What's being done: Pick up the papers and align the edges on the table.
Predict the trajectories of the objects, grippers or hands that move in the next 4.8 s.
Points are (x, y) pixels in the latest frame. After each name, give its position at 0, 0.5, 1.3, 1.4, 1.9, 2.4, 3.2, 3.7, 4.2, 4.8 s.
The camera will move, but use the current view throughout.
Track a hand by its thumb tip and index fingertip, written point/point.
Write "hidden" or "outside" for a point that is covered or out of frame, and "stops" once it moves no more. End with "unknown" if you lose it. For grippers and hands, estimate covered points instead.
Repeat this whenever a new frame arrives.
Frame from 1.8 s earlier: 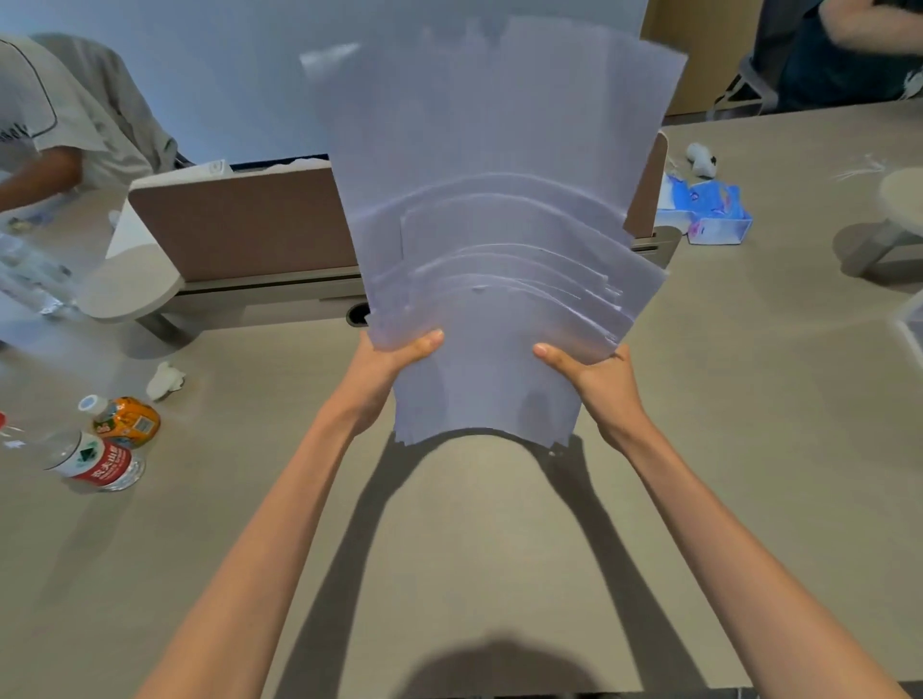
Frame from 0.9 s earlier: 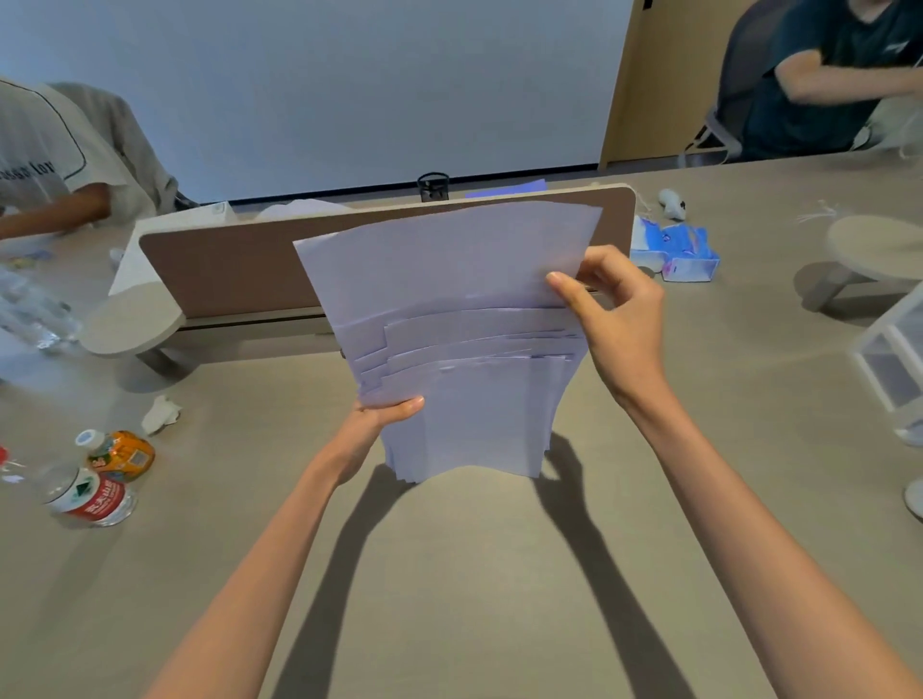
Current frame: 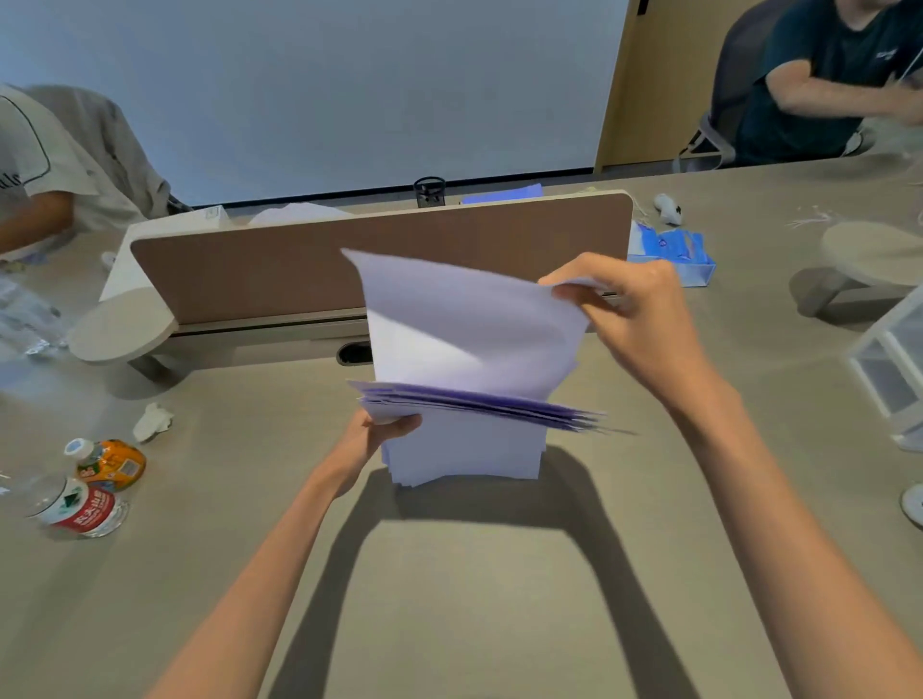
stack of white paper sheets: (469, 386) (474, 361) (468, 382) (466, 367) (467, 318) (463, 303) (463, 303) (457, 315) (454, 348) (471, 327)
left hand: (423, 418)/(428, 391) (413, 407)/(416, 389) (415, 397)/(415, 369) (409, 386)/(410, 355) (416, 351)/(405, 322) (408, 345)/(408, 336) (380, 222)/(367, 143) (378, 246)/(373, 203) (439, 281)/(424, 299) (417, 285)/(412, 285)
right hand: (574, 293)/(545, 283) (580, 370)/(551, 367) (525, 384)/(523, 350) (519, 378)/(514, 354) (496, 361)/(503, 347) (500, 355)/(510, 331) (494, 363)/(499, 335) (492, 359)/(498, 330) (498, 355)/(490, 346) (500, 316)/(509, 325)

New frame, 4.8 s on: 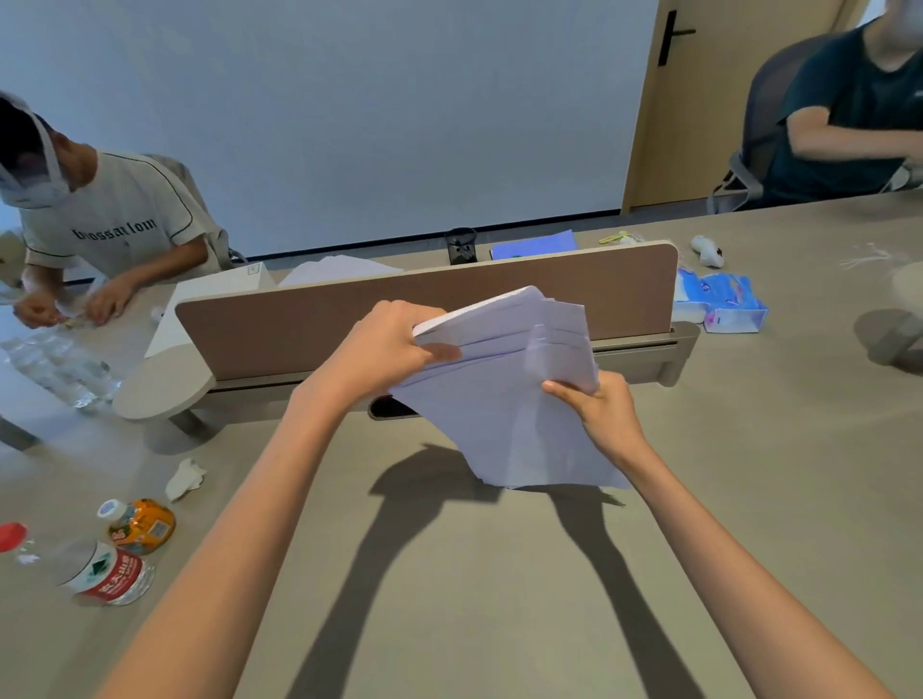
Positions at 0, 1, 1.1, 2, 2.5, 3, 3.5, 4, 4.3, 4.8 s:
stack of white paper sheets: (512, 392) (571, 653) (563, 688) (480, 565) (474, 488) (476, 466) (507, 490) (516, 464) (517, 454) (527, 468)
left hand: (455, 350)/(449, 350) (419, 656)/(414, 589) outside/(414, 625) (363, 609)/(379, 534) (361, 489)/(411, 468) (435, 481)/(438, 448) (454, 474)/(455, 457) (479, 480)/(473, 438) (460, 476)/(463, 441) (487, 479)/(484, 441)
right hand: (542, 379)/(553, 388) (561, 615)/(561, 595) (544, 646)/(545, 625) (486, 535)/(508, 523) (508, 461)/(506, 438) (517, 424)/(524, 408) (555, 487)/(553, 451) (546, 481)/(563, 440) (576, 471)/(581, 438) (609, 429)/(654, 388)

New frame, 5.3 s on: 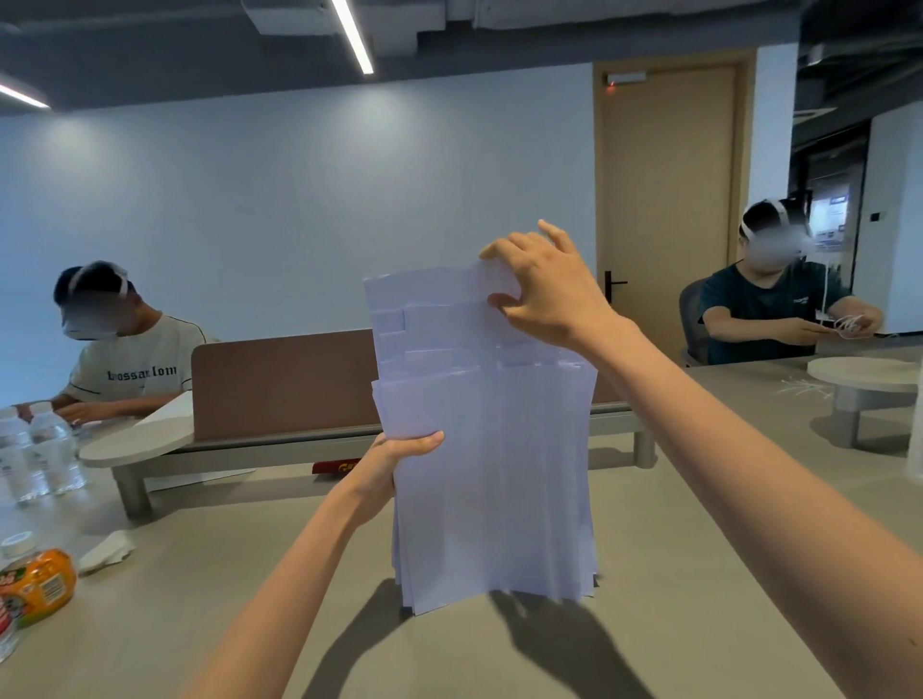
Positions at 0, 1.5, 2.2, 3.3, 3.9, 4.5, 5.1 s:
stack of white paper sheets: (487, 440) (485, 475) (491, 478) (492, 473) (497, 481) (498, 486) (490, 468)
left hand: (447, 438)/(452, 422) (426, 428)/(437, 423) (447, 440)/(455, 421) (415, 458)/(414, 461) (439, 396)/(404, 364) (434, 404)/(425, 356) (408, 402)/(409, 368)
right hand: (495, 289)/(487, 247) (521, 393)/(590, 323) (535, 447)/(544, 462) (548, 468)/(553, 461) (530, 412)/(534, 395) (540, 379)/(558, 326) (559, 444)/(560, 421)

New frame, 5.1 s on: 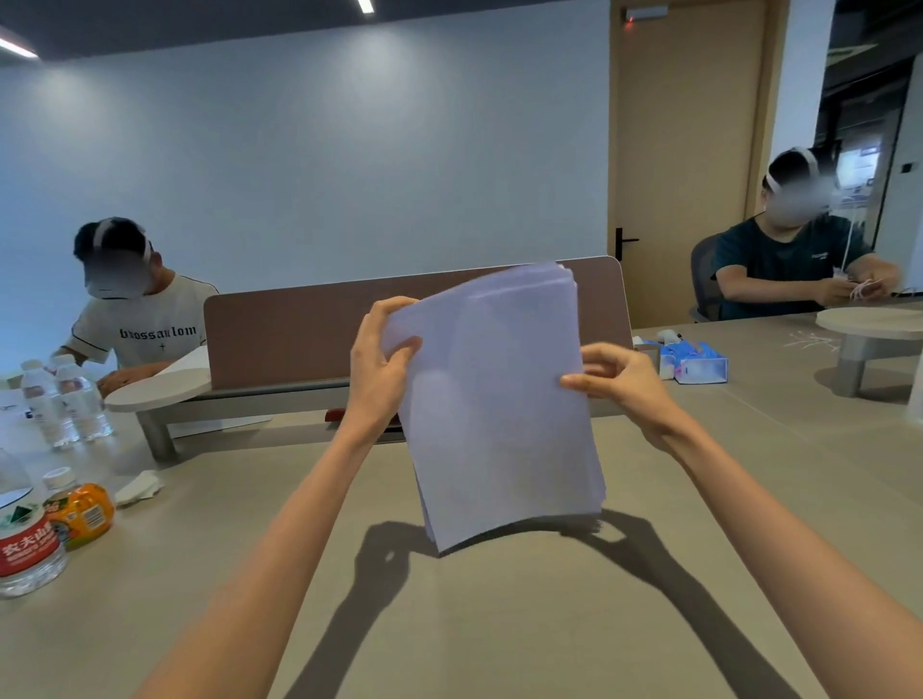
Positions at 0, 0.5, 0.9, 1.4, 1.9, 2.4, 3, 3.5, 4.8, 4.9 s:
stack of white paper sheets: (495, 404) (458, 358) (478, 402) (495, 459) (499, 441) (505, 447) (504, 439) (502, 442) (508, 452) (509, 451)
left hand: (415, 342)/(416, 307) (341, 344)/(314, 318) (371, 412)/(338, 394) (407, 454)/(412, 429) (422, 419)/(424, 407) (410, 405)/(411, 403) (407, 402)/(405, 392) (411, 419)/(407, 415) (390, 371)/(396, 386) (404, 367)/(409, 384)
right hand: (561, 381)/(563, 360) (571, 394)/(565, 383) (551, 410)/(554, 402) (577, 425)/(572, 403) (565, 413)/(571, 405) (570, 422)/(565, 409) (555, 419)/(563, 407) (565, 434)/(573, 431) (569, 446)/(564, 430) (574, 441)/(570, 435)

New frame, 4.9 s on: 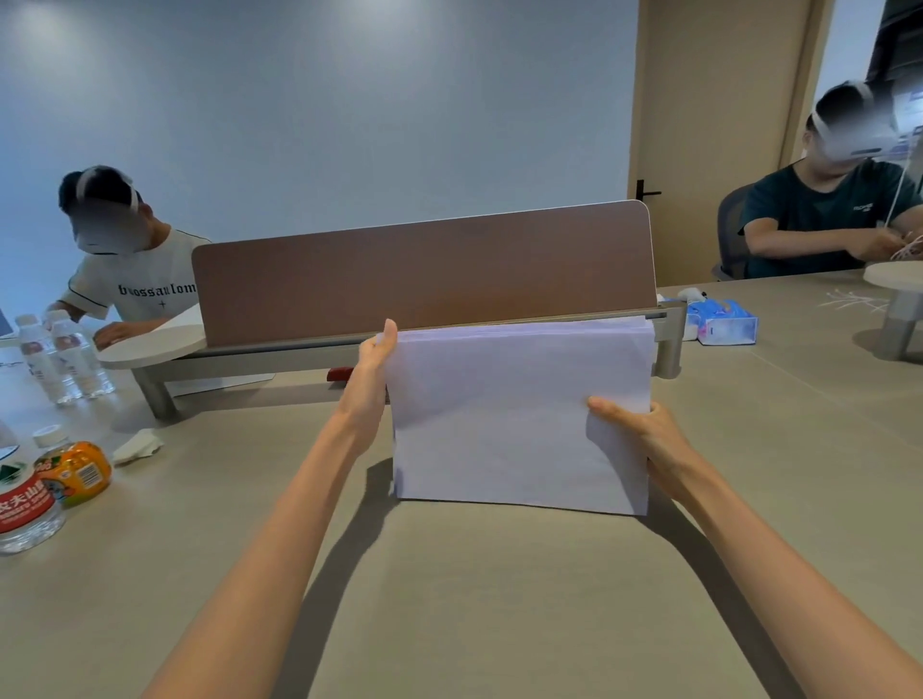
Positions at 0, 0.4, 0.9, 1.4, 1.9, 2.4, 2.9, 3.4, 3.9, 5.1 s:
stack of white paper sheets: (519, 415) (512, 403) (508, 407) (505, 416) (501, 416) (504, 419) (508, 417) (510, 419) (511, 417) (519, 377)
left hand: (403, 322)/(410, 341) (437, 391)/(432, 366) (438, 412)/(431, 391) (439, 419)/(434, 400) (439, 426)/(437, 405) (435, 425)/(435, 406) (431, 426)/(429, 412) (429, 419)/(431, 400) (380, 325)/(384, 352) (436, 334)/(403, 293)
right hand: (592, 405)/(586, 398) (579, 388)/(588, 389) (594, 368)/(630, 340) (578, 343)/(566, 287) (592, 354)/(575, 308) (587, 357)/(575, 325) (592, 366)/(635, 286) (605, 387)/(595, 370) (590, 393)/(582, 367) (571, 334)/(572, 337)

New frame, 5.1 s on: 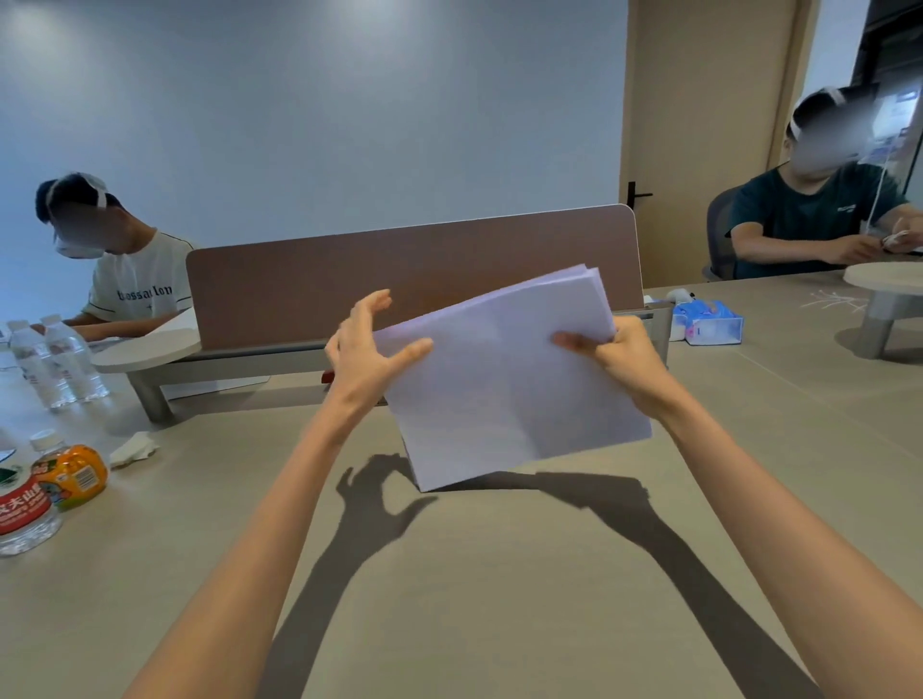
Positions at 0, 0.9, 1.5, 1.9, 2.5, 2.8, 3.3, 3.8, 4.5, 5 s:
stack of white paper sheets: (508, 378) (453, 362) (453, 396) (453, 393) (464, 389) (463, 389) (462, 387) (463, 389) (465, 388) (469, 379)
left hand: (427, 337)/(395, 297) (391, 366)/(400, 368) (408, 405)/(411, 387) (384, 301)/(381, 290) (398, 300)/(365, 282) (387, 305)/(364, 262) (409, 331)/(418, 319) (411, 332)/(419, 324) (408, 315)/(427, 311) (419, 343)/(431, 339)
right hand: (557, 336)/(557, 339) (520, 282)/(543, 290) (493, 366)/(486, 345) (487, 322)/(481, 302) (498, 308)/(503, 294) (515, 296)/(542, 245) (526, 301)/(559, 236) (546, 290)/(522, 246) (507, 305)/(494, 297) (511, 335)/(510, 336)

